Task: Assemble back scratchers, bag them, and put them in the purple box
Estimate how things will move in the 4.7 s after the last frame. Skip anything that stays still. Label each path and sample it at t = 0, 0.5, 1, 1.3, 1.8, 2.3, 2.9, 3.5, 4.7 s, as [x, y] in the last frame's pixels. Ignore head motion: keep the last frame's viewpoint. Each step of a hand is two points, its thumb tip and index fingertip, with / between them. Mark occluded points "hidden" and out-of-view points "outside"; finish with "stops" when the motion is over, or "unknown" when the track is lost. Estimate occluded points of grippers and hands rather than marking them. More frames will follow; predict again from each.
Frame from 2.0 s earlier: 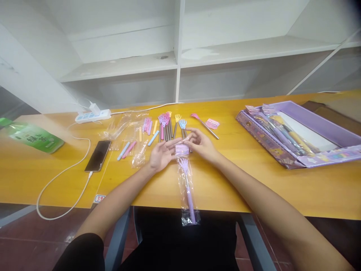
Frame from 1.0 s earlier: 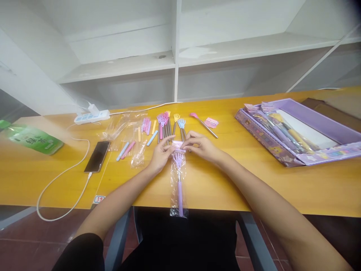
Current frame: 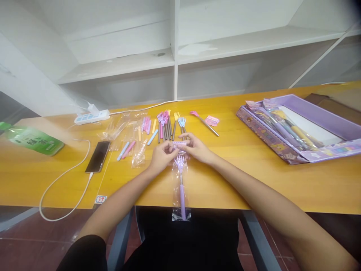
bagged purple back scratcher: [181, 182] [184, 179] [182, 168] [234, 135] [299, 123] [291, 125] hidden hidden hidden
blue claw with telescopic metal shaft: [184, 129] [184, 129] [184, 129] [184, 129] [184, 129] [184, 129] [184, 129] [186, 133] [209, 116]
light blue handle grip: [152, 137] [152, 137] [152, 137] [152, 137] [152, 137] [152, 137] [152, 137] [152, 137] [167, 144]
left hand: [179, 149]/[169, 153] [176, 145]/[164, 151] [168, 140]/[162, 143] [170, 141]/[165, 142] [178, 150]/[176, 150] [179, 153]/[179, 151] [179, 159]/[183, 161] [173, 154]/[178, 156] [170, 144]/[171, 148]
right hand: [177, 146]/[181, 140] [183, 145]/[178, 134] [180, 178]/[180, 170] [237, 148]/[231, 146] [316, 118]/[307, 124] [296, 120]/[290, 126] [268, 100]/[264, 99] [185, 134]/[190, 138] [200, 117]/[199, 122]

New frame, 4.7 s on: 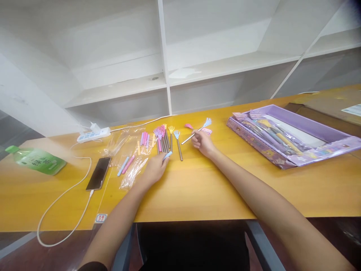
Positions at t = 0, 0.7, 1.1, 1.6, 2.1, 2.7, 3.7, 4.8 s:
blue claw with telescopic metal shaft: [197, 131] [193, 138] [193, 139] [191, 141] [190, 141] [197, 149] [184, 160] [182, 157]
light blue handle grip: [166, 157] [167, 159] [167, 158] [168, 159] [167, 158] [170, 161] [170, 163] hidden
left hand: [168, 157]/[169, 160] [171, 158]/[172, 160] [170, 158]/[171, 160] [170, 158]/[172, 156] [171, 158]/[171, 159] [175, 162]/[172, 168] [173, 164]/[171, 162] [174, 159]/[174, 161]
right hand: [193, 130]/[194, 134] [187, 134]/[186, 143] [187, 135]/[185, 144] [184, 137]/[184, 146] [178, 141]/[177, 151] [205, 123]/[196, 132] [179, 145]/[187, 156] [184, 156]/[186, 158]

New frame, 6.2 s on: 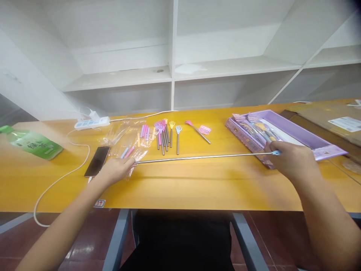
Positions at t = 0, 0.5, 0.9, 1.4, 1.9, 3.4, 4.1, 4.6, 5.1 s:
blue claw with telescopic metal shaft: [208, 157] [183, 174] [185, 171] [189, 173] [206, 174] [189, 178] [187, 166] [203, 172] [205, 165]
left hand: [137, 164]/[133, 166] [177, 177]/[170, 176] [179, 174]/[172, 175] [185, 176]/[178, 175] [127, 174]/[123, 176] [182, 179]/[177, 179] [152, 166]/[150, 168] [124, 169]/[123, 173] [128, 160]/[124, 164]
right hand: [261, 152]/[263, 154] [188, 171]/[188, 174] [191, 169]/[189, 172] [194, 171]/[193, 173] [273, 170]/[273, 176] [190, 174]/[192, 179] [212, 165]/[212, 166] [259, 169]/[269, 175] [266, 161]/[270, 167]

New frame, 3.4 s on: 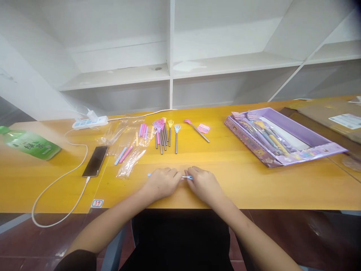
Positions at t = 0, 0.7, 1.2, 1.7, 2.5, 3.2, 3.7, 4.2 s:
blue claw with telescopic metal shaft: [187, 178] [185, 166] [201, 172] [204, 164] [185, 172] [209, 161] stops
light blue handle grip: [158, 175] hidden hidden hidden hidden [186, 177] [187, 179] [193, 185]
clear plastic bag with pink label: hidden hidden hidden hidden hidden hidden [125, 148] [140, 124]
left hand: [180, 178]/[176, 179] [150, 166]/[148, 167] [122, 169]/[121, 173] [125, 160]/[122, 164] [178, 175]/[173, 174] [145, 159]/[145, 155] [123, 166]/[123, 159] [122, 146]/[122, 145]
right hand: [188, 174]/[190, 179] [211, 164]/[211, 165] [258, 169]/[268, 174] [265, 160]/[269, 166] [186, 170]/[189, 174] [202, 153]/[199, 164] [203, 153]/[200, 165] [204, 151]/[198, 168]

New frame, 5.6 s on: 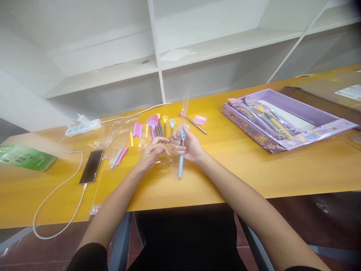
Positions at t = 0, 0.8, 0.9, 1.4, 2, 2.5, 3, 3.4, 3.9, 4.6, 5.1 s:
blue claw with telescopic metal shaft: [183, 141] [183, 138] [182, 137] [180, 130] [162, 142] [165, 141] [164, 143] [166, 141] [163, 143] stops
light blue handle grip: [181, 166] [182, 166] [182, 165] [181, 154] hidden hidden hidden hidden hidden hidden hidden
clear plastic bag with pink label: [182, 120] [168, 139] [166, 140] [154, 136] [153, 135] [148, 132] [150, 134] [150, 133] [145, 133] [149, 133] [150, 133]
clear plastic bag: [164, 159] [166, 159] [166, 161] [155, 181] stops
left hand: [164, 147]/[168, 156] [170, 156]/[174, 146] [169, 153]/[171, 142] [159, 142]/[156, 134] [146, 138]/[151, 126] [155, 139]/[145, 123] [148, 136]/[149, 127] [155, 140]/[156, 129] [152, 137]/[152, 129] [151, 137]/[155, 131] [154, 139]/[156, 131]
right hand: [181, 123]/[177, 139] [172, 133]/[166, 134] [175, 135]/[170, 132] [179, 131]/[175, 128] [167, 146]/[162, 144] [169, 144]/[169, 147] [168, 146]/[168, 149] [170, 144]/[169, 146] [169, 147]/[168, 149] stops

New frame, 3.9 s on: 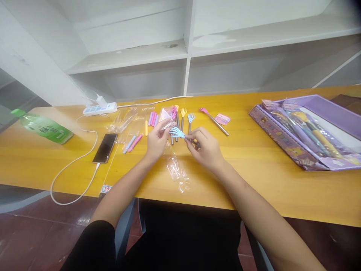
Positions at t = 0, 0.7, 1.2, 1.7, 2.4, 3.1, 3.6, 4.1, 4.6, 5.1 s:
blue claw with telescopic metal shaft: [183, 135] [183, 135] [184, 136] [184, 135] [185, 134] [166, 128] [162, 126] [163, 128] [157, 126] [152, 140]
light blue handle grip: hidden hidden hidden hidden hidden [185, 140] [187, 139] [186, 140] [178, 134] [170, 139]
clear plastic bag with pink label: [165, 122] [169, 123] [169, 123] [171, 122] [171, 123] [157, 124] [159, 126] [156, 127] [153, 125] [158, 140]
left hand: [172, 128]/[172, 119] [171, 127]/[175, 122] [174, 130]/[176, 122] [178, 135]/[175, 117] [181, 139]/[179, 118] [164, 124]/[167, 118] [179, 135]/[184, 130] [180, 135]/[184, 131] [176, 132]/[180, 127] [185, 146]/[193, 132]

